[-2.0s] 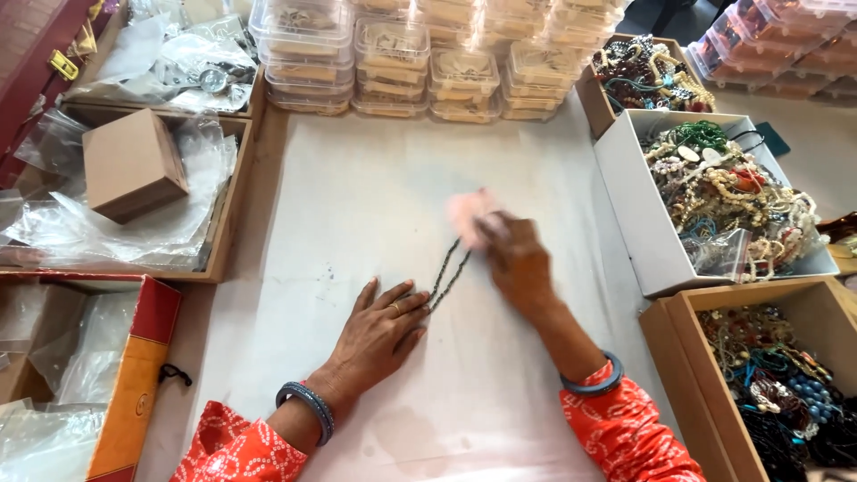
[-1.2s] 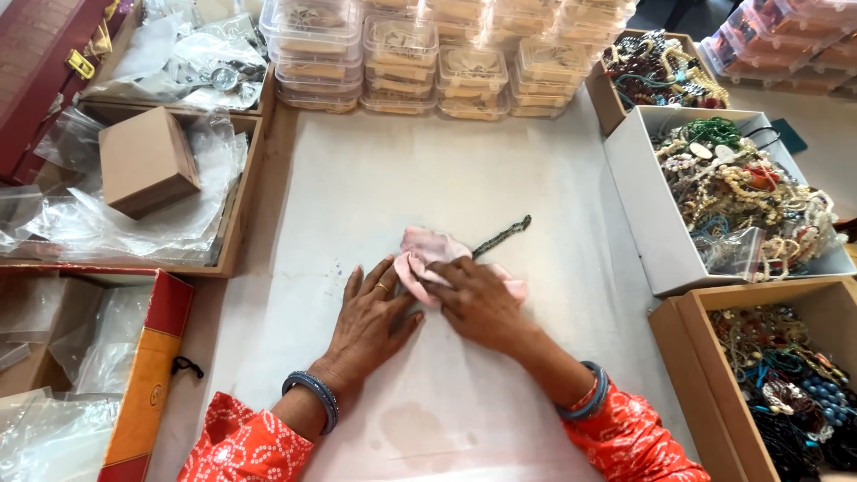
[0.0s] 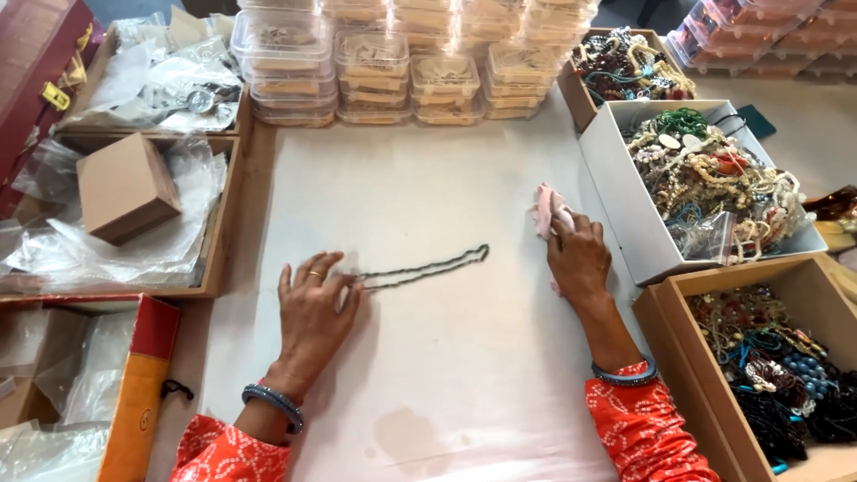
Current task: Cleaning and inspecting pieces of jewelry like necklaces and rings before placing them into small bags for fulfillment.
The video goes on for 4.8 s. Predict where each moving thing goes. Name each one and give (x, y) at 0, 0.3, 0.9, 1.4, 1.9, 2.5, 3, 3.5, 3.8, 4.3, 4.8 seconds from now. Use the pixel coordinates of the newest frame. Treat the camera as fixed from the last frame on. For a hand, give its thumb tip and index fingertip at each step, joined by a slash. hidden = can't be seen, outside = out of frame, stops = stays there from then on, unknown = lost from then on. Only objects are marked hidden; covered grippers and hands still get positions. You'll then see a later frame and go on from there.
pink cloth: (549, 218) (549, 219) (551, 222) (567, 236) stops
dark green beaded necklace: (422, 270) (450, 267) (394, 283) (452, 276) (447, 282) (420, 262) (437, 276) (438, 268) (422, 249) (454, 278) (420, 239)
left hand: (362, 289)/(357, 285) (452, 273)/(450, 263) (476, 253)/(469, 252) (459, 263)/(455, 259) (439, 288)/(456, 270) (389, 225)/(413, 222) (436, 259)/(449, 260) (427, 247)/(448, 255) (404, 236)/(426, 226) (448, 275)/(451, 287) (404, 238)/(423, 224)
right hand: (554, 239)/(552, 224) (552, 238)/(550, 222) (553, 243)/(556, 222) (463, 279)/(458, 273) (474, 261)/(472, 254) (450, 284)/(447, 273) (451, 279)/(451, 267) (453, 270)/(455, 255) (448, 281)/(447, 270) (461, 270)/(457, 252) (450, 277)/(446, 269)

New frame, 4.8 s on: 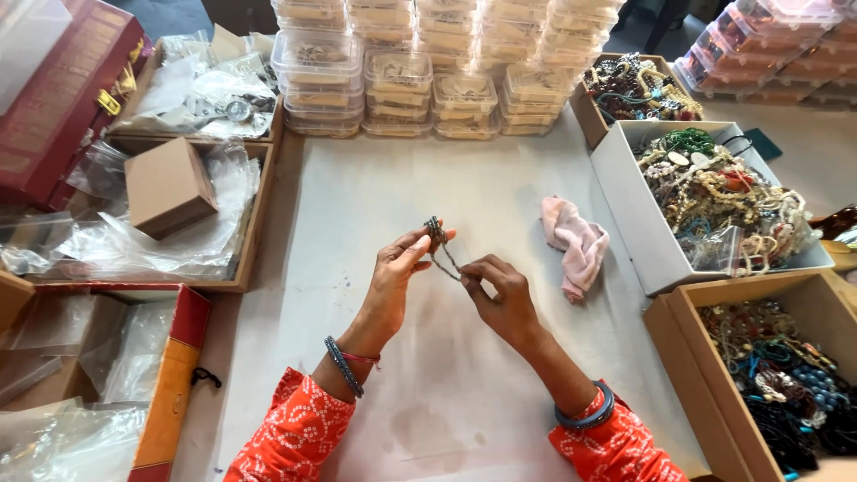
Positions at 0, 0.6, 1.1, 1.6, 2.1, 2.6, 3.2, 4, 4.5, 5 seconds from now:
dark green beaded necklace: (438, 241) (460, 275) (441, 256) (444, 256) (456, 280) (442, 259) (437, 256) (448, 272) (450, 273) (459, 271)
left hand: (424, 239)/(441, 227) (467, 281)/(459, 286) (435, 249)/(441, 254) (443, 258)/(446, 250) (452, 268)/(459, 282) (442, 255)/(449, 251) (442, 260)/(443, 252) (457, 284)/(458, 274) (459, 286)/(456, 280) (464, 281)/(463, 273)
right hand: (465, 278)/(462, 270) (472, 272)/(470, 256) (457, 281)/(454, 281) (467, 274)/(463, 262) (472, 264)/(474, 256) (457, 280)/(456, 271) (463, 273)/(463, 263) (460, 296)/(453, 250) (458, 290)/(456, 273) (464, 284)/(464, 276)

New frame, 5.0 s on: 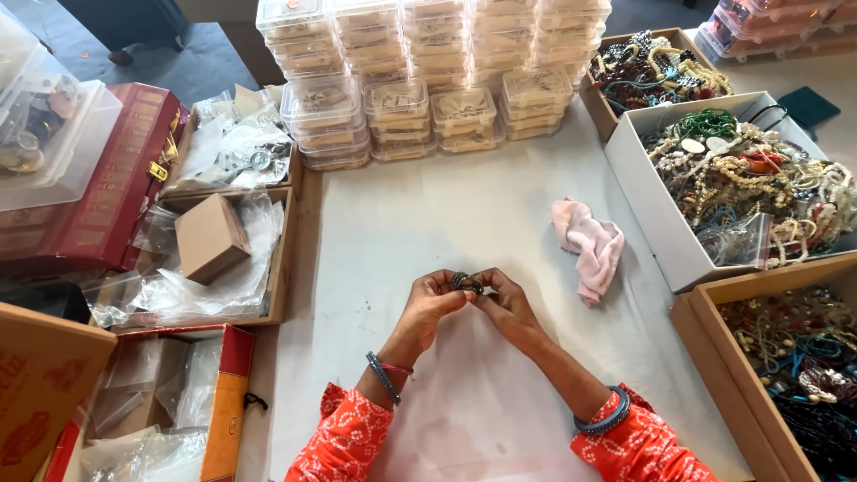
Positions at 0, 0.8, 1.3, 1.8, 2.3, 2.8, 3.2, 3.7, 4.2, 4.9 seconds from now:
dark green beaded necklace: (465, 283) (474, 285) (475, 284) (475, 275) (473, 273) (469, 268) stops
left hand: (469, 293)/(468, 285) (476, 289)/(478, 283) (469, 283)/(471, 279) (461, 273)/(456, 261) (461, 282)/(456, 262) (459, 277)/(457, 263) (463, 274)/(460, 243) (464, 279)/(448, 244) (473, 299)/(446, 259) (317, 442)/(305, 426)
right hand: (472, 295)/(472, 287) (487, 289)/(484, 286) (488, 284)/(485, 272) (477, 270)/(478, 262) (479, 277)/(477, 259) (478, 266)/(472, 253) (477, 266)/(472, 255) (484, 261)/(480, 254) (483, 264)/(481, 255) (496, 258)/(518, 223)

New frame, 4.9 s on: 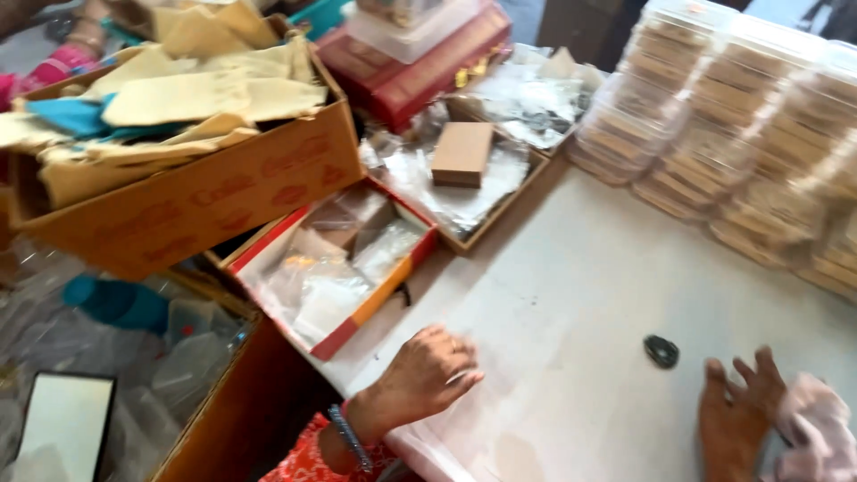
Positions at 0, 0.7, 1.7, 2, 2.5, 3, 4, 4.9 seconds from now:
small clear zip bag: hidden hidden (327, 226) (352, 221) (364, 223) (526, 297) (634, 354) (627, 345)
left hand: (476, 374)/(472, 354) (317, 256)/(326, 227) (308, 221)/(305, 224) (326, 218)/(338, 215) (361, 230)/(356, 225) (504, 287)/(508, 289) (634, 390)/(653, 314) (635, 381)/(646, 311)
right hand: (711, 367)/(766, 356) (711, 372)/(734, 366) (706, 372)/(726, 365) (704, 370)/(720, 361) (701, 367)/(716, 354) (628, 357)/(637, 338) (639, 359)/(638, 351) (644, 362)/(648, 356)

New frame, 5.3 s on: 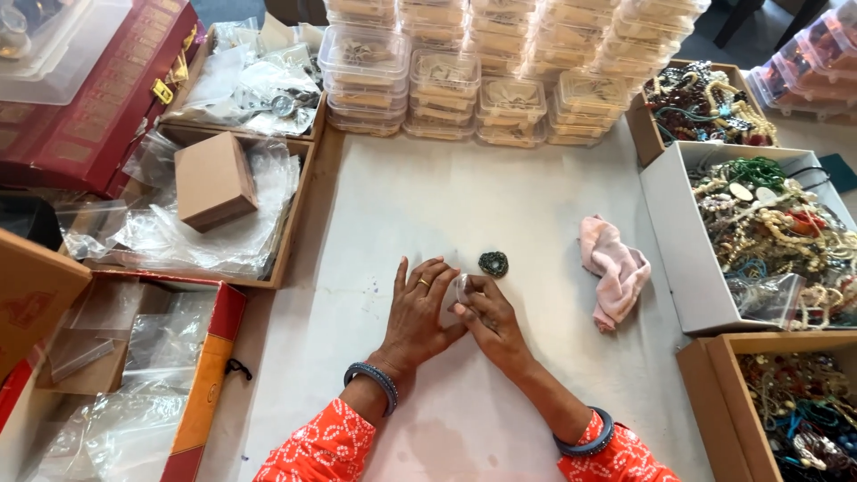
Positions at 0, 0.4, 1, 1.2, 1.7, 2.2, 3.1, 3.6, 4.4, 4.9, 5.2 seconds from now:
dark green beaded necklace: (493, 264) (493, 264) (492, 264) (489, 267) (513, 265) (481, 282) (470, 298) (468, 304) (437, 323) (432, 329) (452, 323)
small clear zip bag: (453, 295) (460, 292) (460, 291) (460, 292) (458, 292) (460, 297) (451, 312) (456, 318) (446, 317) (441, 321) (453, 313)
left hand: (468, 318)/(456, 270) (473, 316)/(450, 265) (475, 318)/(452, 263) (474, 318)/(451, 262) (477, 320)/(451, 261) (483, 323)/(458, 265) (471, 332)/(445, 278) (478, 340)/(456, 283) (465, 341)/(449, 284) (463, 339)/(451, 277) (444, 307)/(446, 288)
right hand: (459, 309)/(456, 309) (509, 265)/(507, 258) (497, 261)/(501, 253) (501, 259)/(501, 252) (516, 266)/(519, 257) (486, 283)/(488, 269) (486, 301)/(486, 290) (474, 306)/(478, 296) (469, 316)/(473, 307) (470, 334)/(459, 309) (487, 323)/(481, 305)

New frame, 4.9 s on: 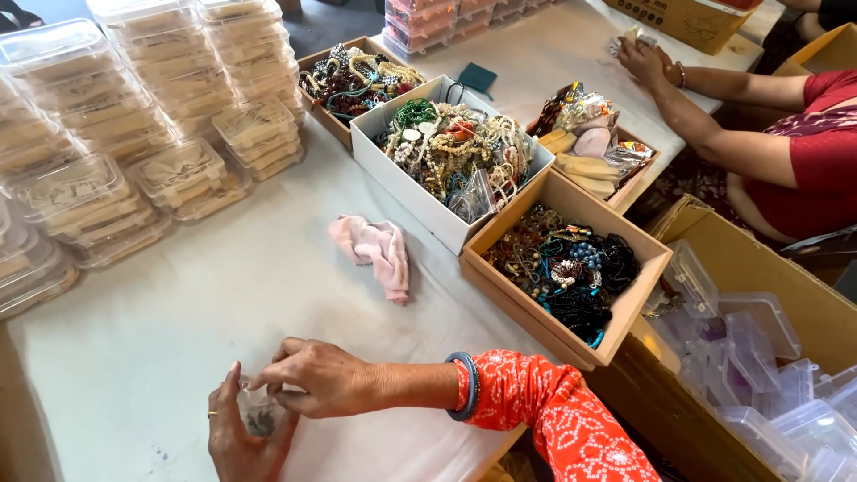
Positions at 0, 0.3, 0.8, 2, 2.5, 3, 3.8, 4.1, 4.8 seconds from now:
dark green beaded necklace: (260, 420) (274, 399) (283, 378) (265, 350) hidden hidden (260, 371) stops
small clear zip bag: (260, 408) (264, 392) (271, 360) (273, 342) (296, 330) (287, 341) (272, 359) stops
left hand: (291, 404)/(232, 366) (250, 395)/(243, 375) (263, 384)/(255, 364) (302, 389)/(275, 354) (309, 345)/(283, 316) (298, 343)/(280, 317) outside unknown
right hand: (280, 401)/(252, 391) (277, 384)/(255, 376) (286, 349)/(285, 346) (297, 333)/(278, 318) (316, 328)/(289, 316) (333, 345)/(313, 336) (304, 334)/(293, 305) (312, 330)/(302, 304) (312, 329)/(301, 308)

